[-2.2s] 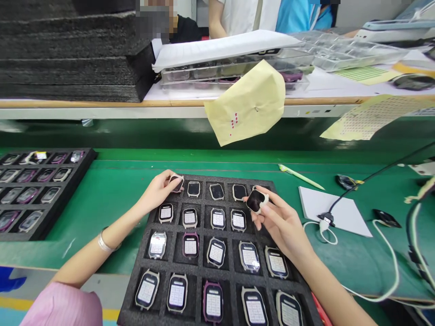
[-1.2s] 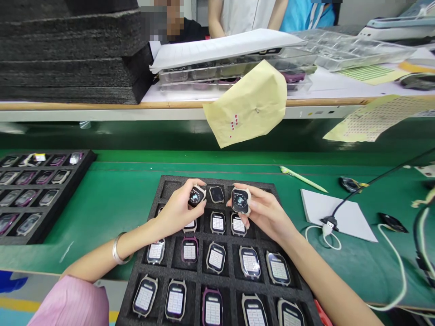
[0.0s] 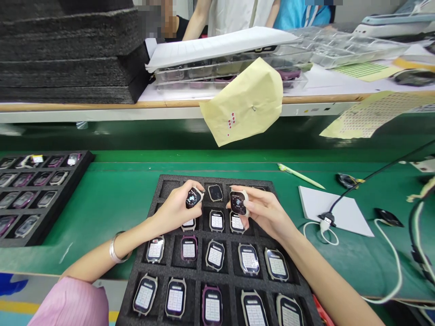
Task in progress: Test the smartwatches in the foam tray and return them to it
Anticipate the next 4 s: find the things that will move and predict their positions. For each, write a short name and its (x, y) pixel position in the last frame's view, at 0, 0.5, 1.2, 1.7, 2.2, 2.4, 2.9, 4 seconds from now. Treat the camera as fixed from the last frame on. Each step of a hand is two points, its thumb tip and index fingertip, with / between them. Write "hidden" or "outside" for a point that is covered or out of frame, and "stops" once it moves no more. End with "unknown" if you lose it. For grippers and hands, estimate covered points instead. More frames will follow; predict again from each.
silver smartwatch: (194, 197) (191, 195) (202, 198) (206, 202) (204, 202) (204, 203) (198, 203) (169, 189)
silver smartwatch: (238, 202) (241, 201) (237, 200) (239, 201) (246, 215) (262, 220) (266, 227) (266, 227)
silver smartwatch: hidden hidden (260, 193) (260, 193) (260, 193) (260, 193) (260, 193) (245, 179)
left hand: (199, 203)/(203, 192) (198, 200)/(201, 189) (204, 203)/(207, 187) (208, 209)/(213, 192) (209, 207)/(212, 191) (211, 205)/(211, 193) (205, 203)/(206, 192) (198, 187)/(196, 185)
right hand: (244, 201)/(231, 186) (247, 199)/(235, 184) (238, 200)/(228, 185) (237, 205)/(228, 185) (243, 227)/(235, 199) (261, 230)/(252, 209) (268, 215)/(258, 198) (251, 176)/(240, 164)

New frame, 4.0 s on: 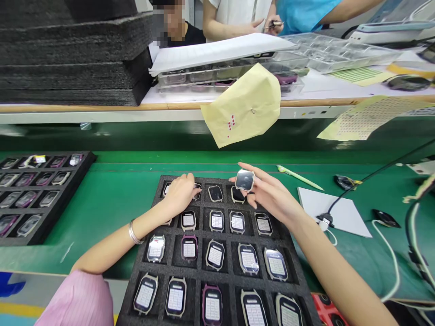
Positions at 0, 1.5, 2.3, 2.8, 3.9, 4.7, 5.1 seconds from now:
silver smartwatch: (196, 191) (203, 199) (199, 194) (199, 197) (212, 202) (203, 204) (204, 205)
silver smartwatch: (245, 180) (239, 199) (251, 195) (261, 201) (240, 204) stops
left hand: (199, 188)/(196, 186) (210, 205)/(215, 190) (206, 199)/(210, 186) (206, 203)/(211, 187) (213, 209)/(219, 189) (212, 211)/(217, 195) (212, 212)/(218, 196)
right hand: (250, 177)/(239, 165) (243, 201)/(232, 184) (255, 197)/(244, 179) (268, 202)/(252, 181) (241, 202)/(231, 185) (242, 211)/(230, 191) (244, 210)/(232, 191)

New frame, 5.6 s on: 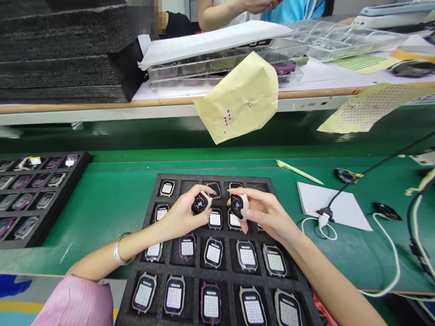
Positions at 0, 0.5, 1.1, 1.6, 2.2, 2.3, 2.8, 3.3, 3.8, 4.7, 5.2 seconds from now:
silver smartwatch: (200, 204) (200, 204) (199, 204) (201, 198) (207, 201) (208, 201) (208, 200) (207, 201) (198, 190) (191, 188) (187, 186)
silver smartwatch: (238, 206) (238, 207) (242, 207) (235, 202) (235, 205) (235, 205) (236, 207) (262, 194) hidden hidden hidden
silver smartwatch: (235, 186) (235, 186) (235, 186) (235, 186) (235, 186) (235, 186) (235, 186) (235, 186) (235, 193) (243, 185) (249, 194)
left hand: (208, 211)/(214, 196) (209, 211)/(213, 196) (207, 210)/(213, 195) (213, 210)/(212, 187) (210, 209)/(215, 188) (210, 208)/(215, 188) (212, 205)/(215, 188) (217, 199)/(214, 191) (206, 192)/(203, 181) (202, 185)/(203, 187) (223, 190)/(216, 188)
right hand: (241, 210)/(229, 191) (242, 213)/(229, 192) (249, 212)/(234, 190) (240, 203)/(226, 184) (237, 203)/(225, 185) (237, 202)/(225, 185) (235, 223)/(228, 185) (261, 199)/(257, 184) (237, 192)/(232, 188) (243, 179)/(235, 167) (248, 188)/(236, 171)

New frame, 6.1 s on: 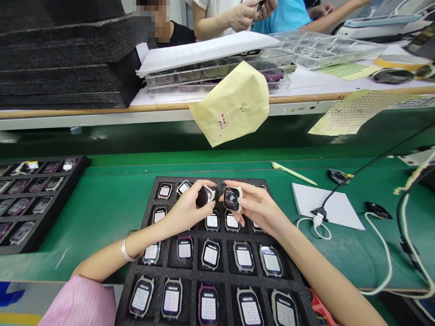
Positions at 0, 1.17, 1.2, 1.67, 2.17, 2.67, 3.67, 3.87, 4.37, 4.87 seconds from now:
silver smartwatch: (205, 196) (204, 200) (204, 200) (210, 200) (215, 206) (206, 197) (198, 203) (200, 204) stops
silver smartwatch: (232, 198) (235, 205) (235, 205) (266, 201) (317, 228) (240, 197) (237, 197) (236, 200) (234, 206) (235, 207)
left hand: (213, 202)/(216, 187) (212, 205)/(216, 192) (211, 205)/(215, 191) (212, 204)/(215, 193) (212, 207)/(205, 192) (206, 203)/(209, 185) (209, 210)/(208, 199) (210, 211)/(211, 195) (207, 213)/(212, 200) (207, 214)/(212, 200)
right hand: (238, 200)/(226, 182) (239, 203)/(226, 183) (240, 202)/(226, 183) (237, 204)/(222, 185) (253, 211)/(227, 188) (235, 198)/(224, 180) (234, 208)/(224, 187) (234, 208)/(222, 186) (234, 211)/(221, 190) (235, 212)/(222, 191)

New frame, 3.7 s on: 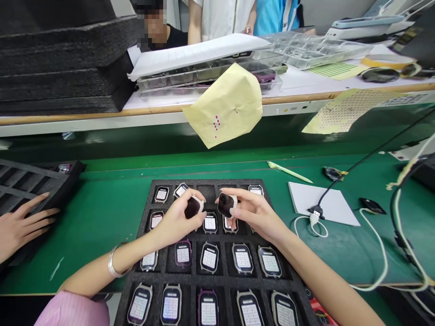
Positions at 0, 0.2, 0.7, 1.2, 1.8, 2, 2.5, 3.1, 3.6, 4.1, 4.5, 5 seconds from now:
left hand: (205, 212)/(204, 202) (206, 213)/(207, 197) (203, 215)/(208, 202) (203, 216)/(209, 202) (202, 213)/(205, 202) (200, 212)/(203, 198) (202, 208)/(202, 189) (201, 209)/(206, 191) (203, 207)/(198, 199) (202, 213)/(203, 200) (203, 218)/(205, 206) (204, 217)/(205, 205)
right hand: (231, 210)/(220, 188) (230, 210)/(218, 188) (230, 213)/(217, 192) (231, 214)/(218, 193) (231, 213)/(220, 193) (236, 215)/(225, 193) (230, 205)/(217, 185) (229, 201)/(219, 181) (230, 201)/(219, 188) (223, 206)/(211, 187) (225, 209)/(213, 192) (227, 214)/(214, 194)

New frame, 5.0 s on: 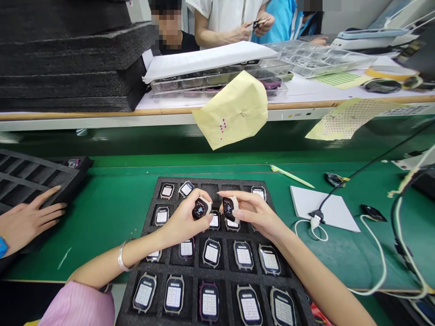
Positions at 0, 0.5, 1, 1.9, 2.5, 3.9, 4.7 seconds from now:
silver smartwatch: (200, 208) (199, 208) (197, 204) (199, 206) (200, 206) (197, 208) (191, 228)
silver smartwatch: (229, 208) (228, 209) (233, 206) (225, 210) (229, 206) (233, 214) (238, 240)
left hand: (209, 216)/(210, 204) (206, 215)/(208, 204) (205, 210)/(204, 201) (201, 209)/(206, 194) (201, 212)/(208, 196) (202, 204)/(206, 197) (194, 236)/(201, 211)
right hand: (232, 213)/(219, 193) (230, 212)/(218, 194) (235, 209)/(223, 193) (229, 202)/(215, 191) (228, 205)/(219, 187) (231, 210)/(221, 194) (238, 239)/(225, 211)

